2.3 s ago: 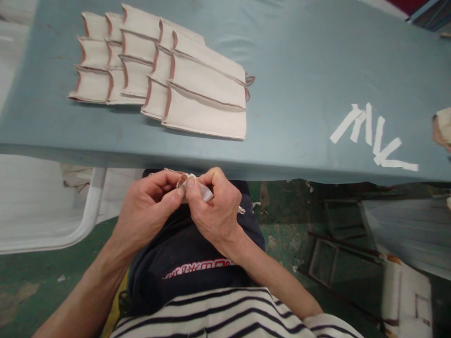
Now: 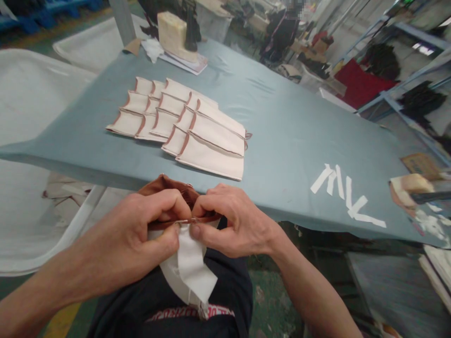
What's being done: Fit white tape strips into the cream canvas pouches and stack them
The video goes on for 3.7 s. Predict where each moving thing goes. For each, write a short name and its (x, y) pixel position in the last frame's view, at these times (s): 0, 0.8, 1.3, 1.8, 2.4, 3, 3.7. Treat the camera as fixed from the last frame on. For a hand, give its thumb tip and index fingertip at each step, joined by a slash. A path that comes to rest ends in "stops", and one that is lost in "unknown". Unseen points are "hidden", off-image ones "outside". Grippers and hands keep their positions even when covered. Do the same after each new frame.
cream canvas pouch with brown lining: (183, 246) (183, 250) (188, 253) (187, 250) (191, 251) (193, 248) (189, 250)
left hand: (174, 227)/(180, 238) (184, 227)/(173, 249) (185, 223)/(188, 233) (181, 220)/(188, 231) (180, 220)/(192, 223) (177, 221)/(203, 221) (188, 223)/(166, 240)
right hand: (190, 225)/(203, 231) (199, 226)/(203, 236) (197, 228)/(198, 231) (196, 225)/(195, 232) (195, 228)/(200, 232) (195, 224)/(202, 222) (213, 234)/(209, 241)

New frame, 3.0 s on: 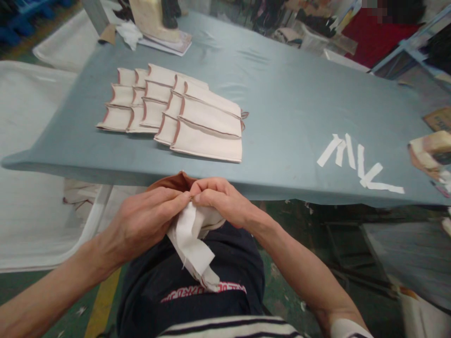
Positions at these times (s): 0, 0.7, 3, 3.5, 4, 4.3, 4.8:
cream canvas pouch with brown lining: (192, 229) (187, 230) (172, 239) (180, 233) (179, 241) (178, 244) (176, 237)
left hand: (176, 206)/(199, 203) (182, 205)/(164, 224) (137, 200)/(109, 237) (140, 190)/(154, 225) (156, 209)/(120, 243) (138, 212)/(111, 241) unknown
right hand: (190, 206)/(199, 204) (209, 213)/(206, 220) (207, 194)/(223, 199) (213, 188)/(230, 192) (215, 192)/(231, 197) (210, 199)/(229, 204) (189, 203)/(213, 193)

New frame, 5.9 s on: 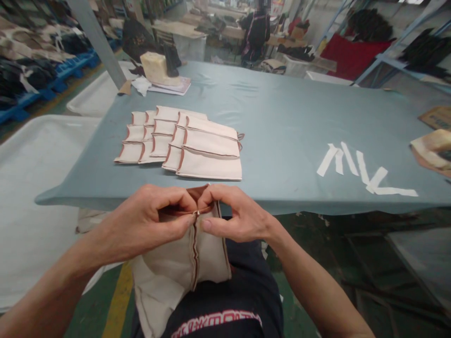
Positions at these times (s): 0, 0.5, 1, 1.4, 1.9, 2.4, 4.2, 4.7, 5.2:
cream canvas pouch with brown lining: (185, 255) (188, 252) (192, 252) (183, 265) (183, 259) (187, 257) (190, 256) (183, 244) (188, 249)
right hand: (193, 224)/(205, 217) (199, 218)/(202, 221) (193, 226)/(199, 226) (184, 232)/(197, 230) (188, 225)/(186, 229) (193, 215)/(193, 226) (194, 231)/(205, 225) (192, 217)/(190, 220) (195, 212)/(193, 216)

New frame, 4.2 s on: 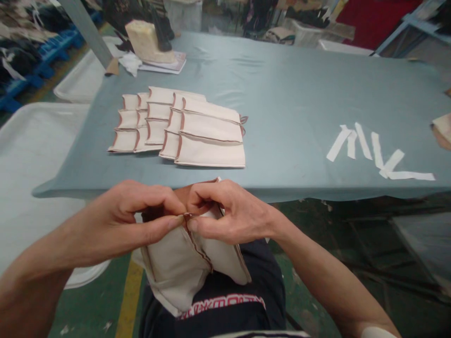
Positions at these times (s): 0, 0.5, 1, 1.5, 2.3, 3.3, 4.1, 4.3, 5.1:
cream canvas pouch with brown lining: (190, 252) (183, 238) (188, 243) (180, 260) (175, 247) (207, 259) (216, 251) (218, 249) (211, 254)
left hand: (182, 211)/(175, 228) (175, 211)/(176, 222) (173, 216)/(177, 227) (165, 215)/(177, 219) (181, 205)/(173, 219) unknown
right hand: (194, 225)/(205, 218) (192, 209)/(189, 212) (194, 204)/(193, 207) (197, 214)/(187, 216) (193, 194)/(188, 201) (200, 225)/(208, 228) (204, 218)/(208, 219) (198, 224)/(207, 223) (205, 227)/(203, 228)

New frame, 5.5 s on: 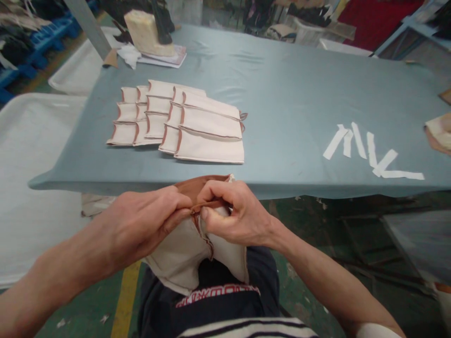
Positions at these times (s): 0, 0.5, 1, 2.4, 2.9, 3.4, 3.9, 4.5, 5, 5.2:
cream canvas pouch with brown lining: (200, 239) (192, 237) (195, 238) (189, 246) (187, 245) (196, 244) (202, 234) (203, 241) stops
left hand: (182, 210)/(184, 218) (174, 214)/(170, 224) (181, 216)/(175, 229) (142, 218)/(144, 240) (143, 194)/(136, 220) (183, 198)/(189, 202) (187, 199)/(191, 214) (200, 206)/(189, 220) (191, 209)/(180, 221) (190, 208)/(190, 221)
right hand: (205, 212)/(207, 218) (200, 209)/(196, 218) (204, 214)/(199, 222) (196, 209)/(219, 198) (196, 226)/(221, 209) (192, 207)/(208, 213) (204, 204)/(213, 212) (198, 210)/(215, 213) (196, 214)/(204, 222) (199, 207)/(202, 218)

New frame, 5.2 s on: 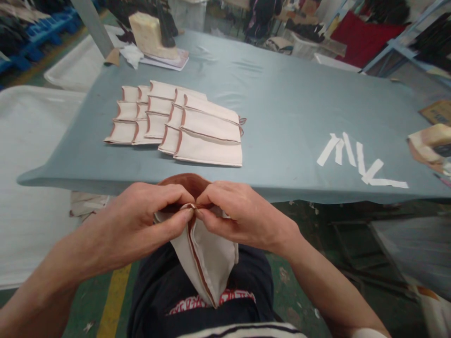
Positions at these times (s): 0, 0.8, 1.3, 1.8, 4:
left hand: (190, 209)/(190, 222) (191, 207)/(188, 222) (194, 215)/(181, 230) (181, 217)/(173, 235) unknown
right hand: (199, 208)/(202, 218) (206, 198)/(203, 211) (202, 198)/(201, 207) (199, 210)/(196, 214) (193, 220)/(199, 220)

